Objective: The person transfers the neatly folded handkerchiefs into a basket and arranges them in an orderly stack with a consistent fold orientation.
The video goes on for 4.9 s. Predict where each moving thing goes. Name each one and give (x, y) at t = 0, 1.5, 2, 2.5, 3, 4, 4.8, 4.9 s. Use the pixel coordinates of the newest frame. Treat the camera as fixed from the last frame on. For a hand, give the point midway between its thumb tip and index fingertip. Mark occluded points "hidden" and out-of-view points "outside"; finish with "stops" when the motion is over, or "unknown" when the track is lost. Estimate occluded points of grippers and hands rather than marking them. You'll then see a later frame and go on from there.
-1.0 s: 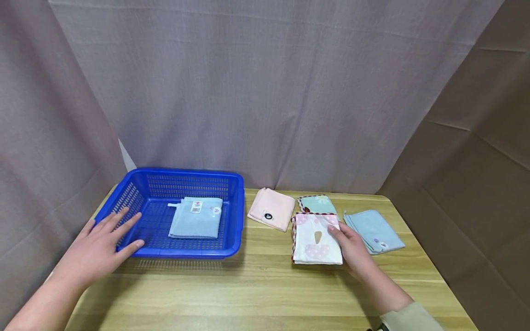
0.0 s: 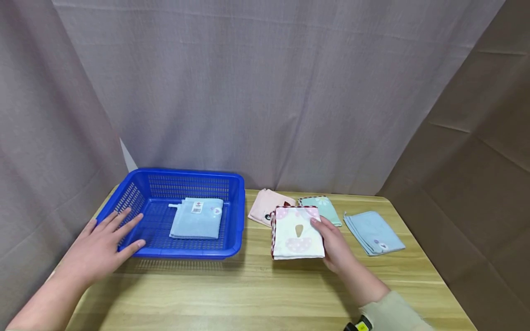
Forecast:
white floral handkerchief with checkered trim: (298, 233) (273, 222) (260, 215) (244, 209) (231, 206) (207, 202) (199, 200) (199, 200)
right hand: (318, 216) (294, 206) (282, 199) (266, 194) (253, 191) (228, 187) (219, 185) (218, 185)

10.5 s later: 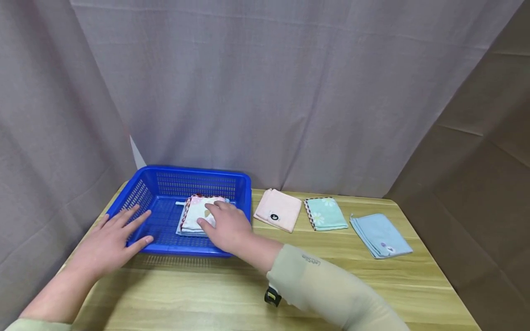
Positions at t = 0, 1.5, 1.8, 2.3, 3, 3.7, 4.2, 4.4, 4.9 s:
right hand: (212, 212) (244, 226) (253, 230) (267, 235) (282, 232) (293, 221) (297, 214) (298, 212) (302, 210)

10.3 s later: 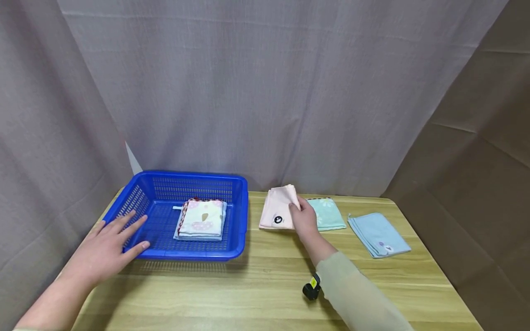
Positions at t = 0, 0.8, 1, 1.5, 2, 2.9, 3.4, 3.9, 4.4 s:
pink handkerchief with black emblem: (279, 208) (276, 209) (274, 210) (274, 207) (274, 202) (268, 195) (262, 193) (247, 198) (236, 202)
right hand: (300, 198) (299, 199) (298, 199) (298, 198) (299, 194) (294, 184) (287, 182) (272, 186) (260, 190)

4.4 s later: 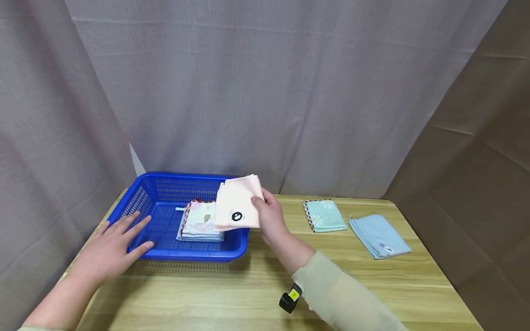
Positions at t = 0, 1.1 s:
pink handkerchief with black emblem: (238, 202) (216, 202)
right hand: (262, 191) (241, 190)

